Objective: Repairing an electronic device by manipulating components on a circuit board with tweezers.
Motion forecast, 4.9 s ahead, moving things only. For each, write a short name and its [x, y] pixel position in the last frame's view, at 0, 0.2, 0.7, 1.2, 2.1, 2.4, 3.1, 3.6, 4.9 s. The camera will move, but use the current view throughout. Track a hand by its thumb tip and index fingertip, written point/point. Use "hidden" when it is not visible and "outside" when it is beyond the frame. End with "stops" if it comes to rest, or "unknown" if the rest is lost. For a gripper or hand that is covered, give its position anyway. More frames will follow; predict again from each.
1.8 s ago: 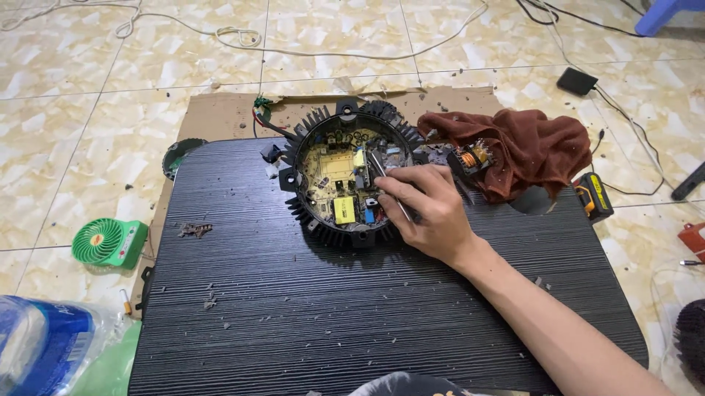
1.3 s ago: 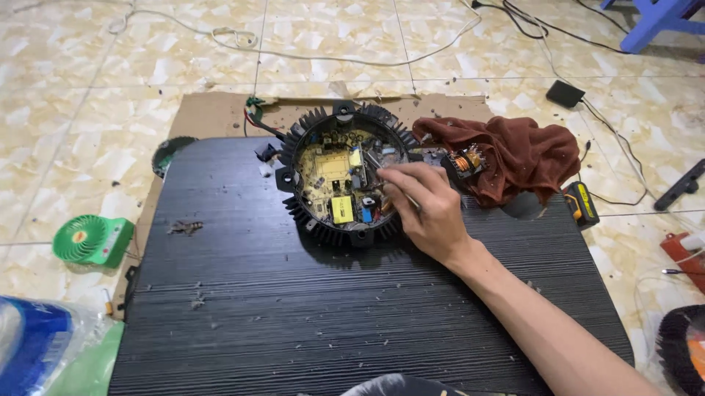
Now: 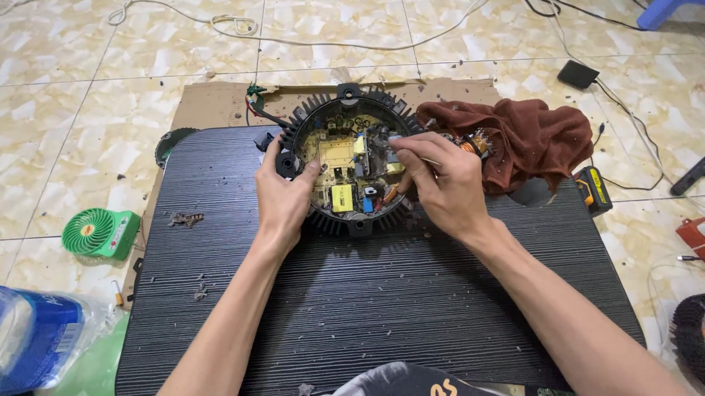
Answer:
metal tweezers: [419, 156] [416, 153] [411, 149] [418, 154] [404, 149] [389, 155] [397, 165] [381, 157] [392, 154]
right hand: [406, 152]/[394, 149] [417, 147]/[402, 144] [414, 142]/[398, 145] [415, 146]/[401, 149] [391, 144]/[383, 143] [377, 158]/[369, 151] [388, 162]/[392, 160] [382, 165]/[396, 171] [383, 154]/[394, 159]

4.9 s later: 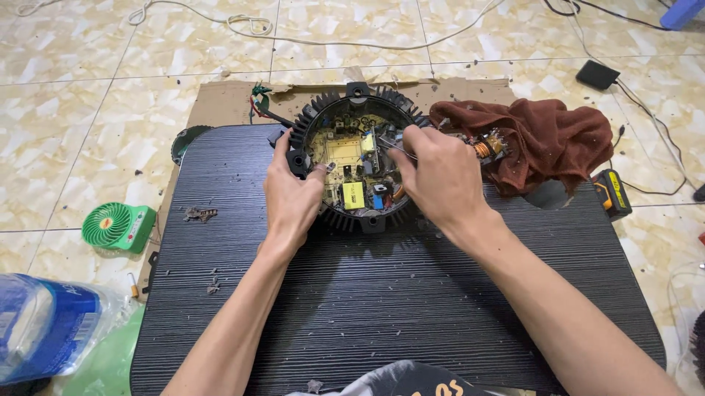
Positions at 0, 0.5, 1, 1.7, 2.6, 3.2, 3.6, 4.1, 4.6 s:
metal tweezers: [404, 152] [401, 148] [402, 150] [409, 143] [452, 141] [443, 138] [444, 141] [446, 145] [451, 150]
right hand: [395, 152]/[406, 156] [392, 155]/[399, 160] [394, 149]/[399, 164] [403, 145]/[405, 161] [449, 145]/[453, 142] [454, 162]/[446, 137] [443, 165]/[435, 130] [441, 155]/[439, 139] [443, 155]/[434, 142]

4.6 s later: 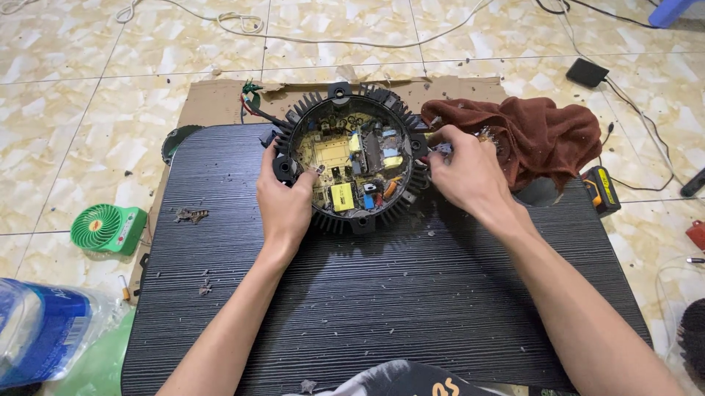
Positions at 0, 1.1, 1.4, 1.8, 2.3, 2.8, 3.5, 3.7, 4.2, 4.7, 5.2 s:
metal tweezers: [442, 148] [447, 128] [436, 122] [415, 126] [408, 136] [409, 151] [414, 135] [406, 136] [395, 150] [386, 149] [390, 148]
right hand: [434, 153]/[425, 141] [431, 133]/[423, 103] [412, 126]/[407, 112] [399, 131]/[401, 120] [397, 138]/[392, 133] [390, 145]/[385, 141] [406, 136]/[403, 124] [406, 142]/[399, 132] [386, 149]/[381, 146] [384, 153]/[376, 148] [386, 150]/[389, 155]

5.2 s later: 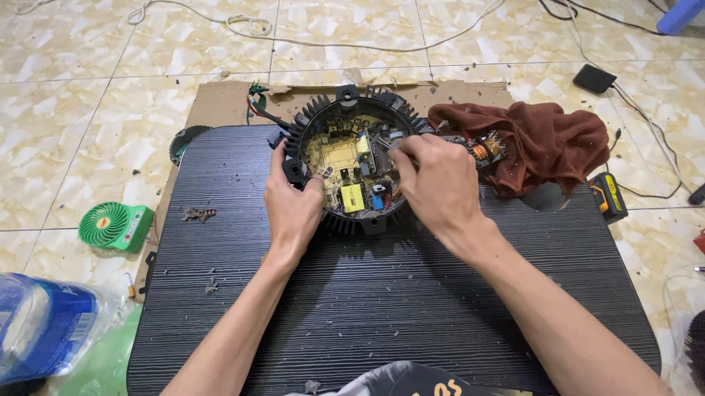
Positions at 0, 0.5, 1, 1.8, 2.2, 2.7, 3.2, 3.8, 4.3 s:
metal tweezers: [398, 152] [402, 147] [411, 149] [401, 147] [399, 150] [396, 151] [451, 144] [434, 144] [421, 151]
left hand: [316, 187]/[289, 142] [321, 190]/[290, 141] [320, 187]/[293, 144] [315, 188]/[286, 139] [314, 181]/[286, 135] [316, 184]/[290, 137] [315, 183]/[291, 142] [326, 191]/[293, 139] [322, 193]/[295, 128]
right hand: [394, 153]/[397, 159] [393, 150]/[393, 159] [404, 155]/[406, 152] [390, 152]/[398, 151] [398, 159]/[400, 149] [397, 153]/[401, 156] [441, 144]/[442, 143] [422, 150]/[426, 144] [420, 158]/[419, 158]

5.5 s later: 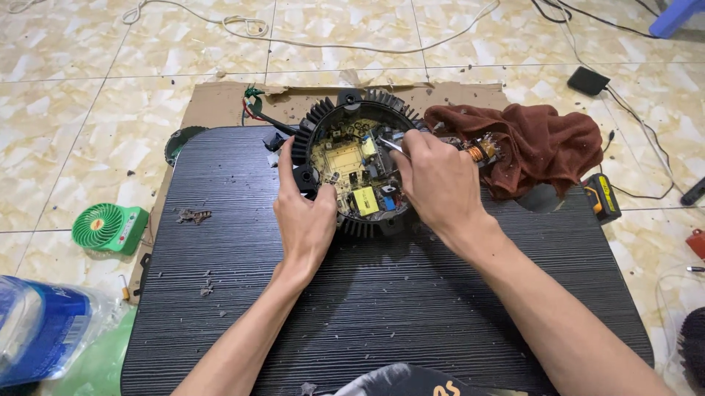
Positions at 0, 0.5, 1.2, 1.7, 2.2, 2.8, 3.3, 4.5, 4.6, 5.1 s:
metal tweezers: [400, 150] [400, 152] [401, 148] [412, 159] [412, 156] [395, 158] [401, 163] [406, 160] stops
right hand: [396, 150]/[406, 154] [397, 150]/[407, 152] [401, 149]/[409, 153] [403, 156]/[412, 157] [405, 160]/[413, 160] [391, 162]/[401, 163] [398, 168]/[407, 168] [401, 162]/[406, 178] stops

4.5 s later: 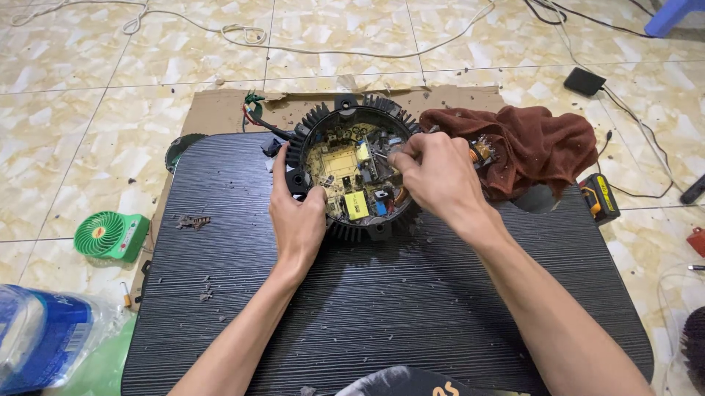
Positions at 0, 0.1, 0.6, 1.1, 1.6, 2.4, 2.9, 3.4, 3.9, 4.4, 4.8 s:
metal tweezers: [400, 162] [400, 162] [400, 160] [411, 161] [402, 159] [395, 158] [420, 138] [443, 145] [408, 162] stops
left hand: [315, 202]/[285, 149] [315, 203]/[285, 149] [315, 204]/[284, 150] [313, 205]/[283, 151] [316, 202]/[284, 148] [312, 205]/[280, 153] [313, 205]/[282, 152] [317, 199]/[288, 138] stops
right hand: [395, 164]/[400, 179] [394, 164]/[400, 180] [391, 162]/[398, 180] [399, 165]/[409, 166] [391, 165]/[401, 167] [395, 162]/[398, 165] [413, 144]/[419, 146] [431, 143]/[440, 139] [405, 169]/[410, 167] stops

